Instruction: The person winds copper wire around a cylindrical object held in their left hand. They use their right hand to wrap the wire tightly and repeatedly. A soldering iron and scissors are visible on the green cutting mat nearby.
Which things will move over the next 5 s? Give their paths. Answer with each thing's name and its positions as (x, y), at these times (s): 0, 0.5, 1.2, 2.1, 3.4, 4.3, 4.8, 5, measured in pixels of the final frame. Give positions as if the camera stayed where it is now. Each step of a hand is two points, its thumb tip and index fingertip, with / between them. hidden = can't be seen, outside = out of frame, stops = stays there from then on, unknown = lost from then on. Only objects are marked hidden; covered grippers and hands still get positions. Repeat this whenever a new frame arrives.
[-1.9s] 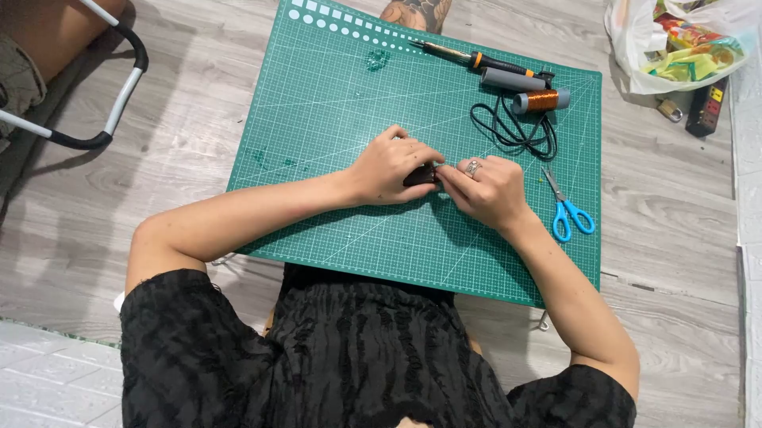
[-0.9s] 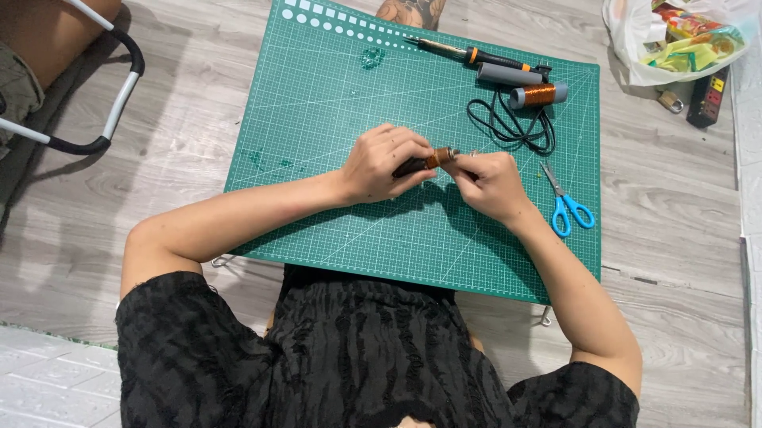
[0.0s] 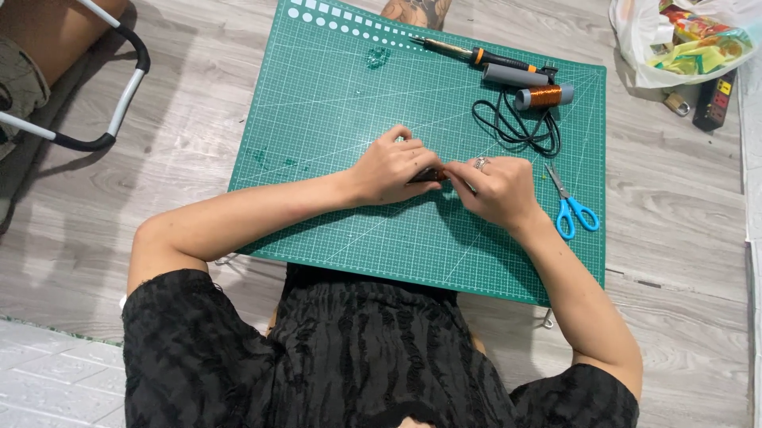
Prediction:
left hand: (445, 182)/(438, 167) (441, 164)/(433, 153) (444, 180)/(438, 166) (441, 196)/(438, 169) (440, 175)/(438, 158) stops
right hand: (454, 165)/(453, 170) (452, 164)/(447, 166) (454, 172)/(456, 180) (453, 156)/(457, 162) (458, 160)/(459, 170) (472, 159)/(455, 160) stops

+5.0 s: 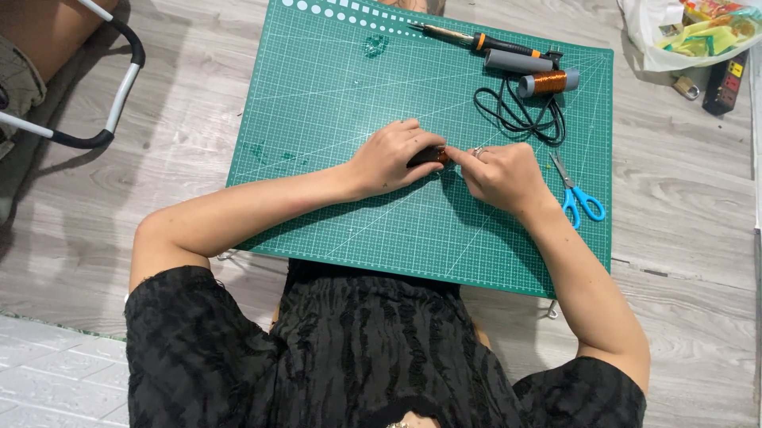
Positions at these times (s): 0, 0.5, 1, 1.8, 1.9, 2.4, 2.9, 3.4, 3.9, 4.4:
motor armature with copper windings: (426, 156) (423, 141) (428, 141) (436, 171) (436, 171) (433, 166) (428, 147) (427, 148) (427, 173) (429, 172)
left hand: (441, 164)/(440, 145) (438, 147)/(438, 131) (442, 150)/(441, 134) (446, 185)/(443, 164) (446, 185)/(443, 164) (445, 172)/(448, 158) (441, 154)/(439, 148) (435, 157)/(447, 135) (443, 191)/(460, 156) (441, 182)/(443, 163)
right hand: (472, 149)/(453, 148) (461, 156)/(447, 148) (457, 158)/(445, 154) (458, 158)/(476, 157) (457, 159)/(474, 157) (448, 159)/(464, 164) (451, 159)/(456, 159) (449, 159)/(445, 162) (454, 154)/(458, 161) (454, 158)/(458, 161)

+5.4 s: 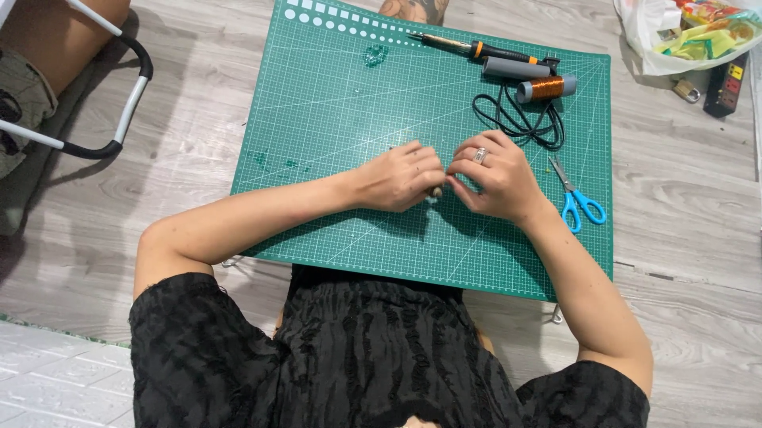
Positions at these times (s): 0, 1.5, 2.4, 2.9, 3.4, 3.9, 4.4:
motor armature with copper windings: (423, 180) (417, 194) (417, 188) (417, 187) (434, 196) (442, 200) (442, 203)
left hand: (437, 185)/(450, 178) (426, 235)/(430, 232) (437, 213)/(440, 206) (436, 214)/(439, 209) (434, 233)/(438, 233) stops
right hand: (447, 170)/(454, 172) (460, 144)/(460, 123) (477, 147)/(496, 120) (493, 162)/(487, 129) (472, 158)/(477, 107) (492, 136)/(488, 103) (502, 119)/(504, 115)

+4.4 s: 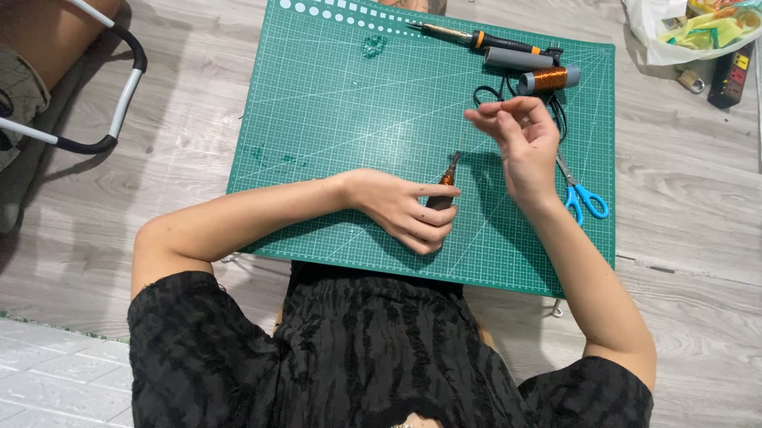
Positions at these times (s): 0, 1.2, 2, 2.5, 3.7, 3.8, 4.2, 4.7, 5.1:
motor armature with copper windings: (442, 197) (438, 185) (441, 197) (437, 183) (426, 165) (422, 160) stops
left hand: (434, 224)/(437, 233) (432, 205)/(446, 222) (431, 220)/(440, 234) (434, 207)/(446, 222) (443, 194)/(443, 192) (445, 189)/(444, 187) (446, 187)/(444, 183) (447, 186)/(445, 182) (446, 178)/(441, 170)
right hand: (504, 111)/(506, 107) (485, 135)/(505, 87) (472, 146)/(506, 79) (510, 117)/(554, 71) (501, 128)/(512, 139) (501, 124)/(512, 147) (531, 109)/(536, 134) (534, 96)/(536, 132) (470, 151)/(466, 150)

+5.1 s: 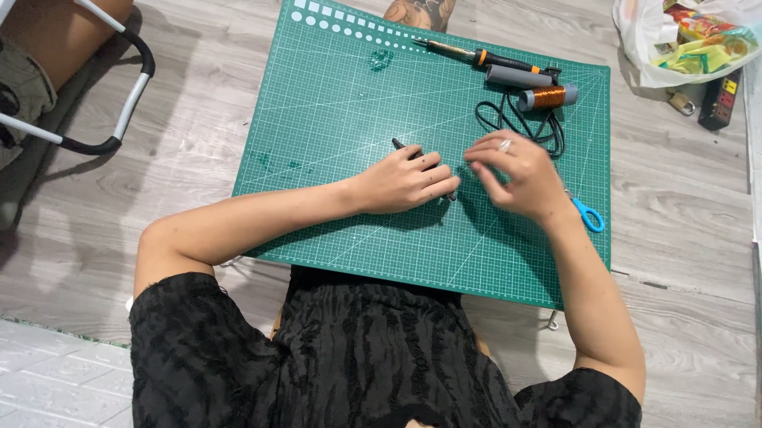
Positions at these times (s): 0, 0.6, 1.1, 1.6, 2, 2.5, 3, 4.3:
left hand: (450, 187)/(445, 179) (441, 175)/(450, 168) (448, 184)/(447, 179) (441, 180)/(445, 163) (445, 172)/(439, 153) (437, 170)/(435, 147) (438, 173)/(435, 165) (439, 178)/(431, 161)
right hand: (473, 161)/(470, 160) (459, 174)/(454, 174) (460, 163)/(469, 166) (448, 168)/(454, 170) (444, 170)/(446, 170) (452, 173)/(445, 173) (454, 177)/(451, 176) (445, 168)/(451, 171)

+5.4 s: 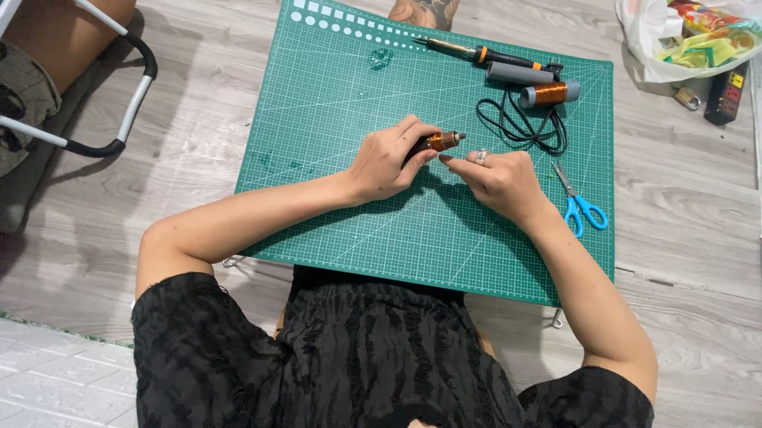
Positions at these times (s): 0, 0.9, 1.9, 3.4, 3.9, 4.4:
motor armature with copper windings: (421, 145) (433, 171) (429, 154) stops
left hand: (435, 150)/(438, 132) (447, 185)/(446, 155) (443, 163)/(441, 140) (437, 163)/(442, 145) (440, 159)/(434, 149) (438, 150)/(428, 145)
right hand: (463, 157)/(449, 165) (456, 165)/(460, 166) (454, 168)/(453, 172) (451, 166)/(444, 155) (445, 179)/(452, 168) (447, 182)/(448, 169)

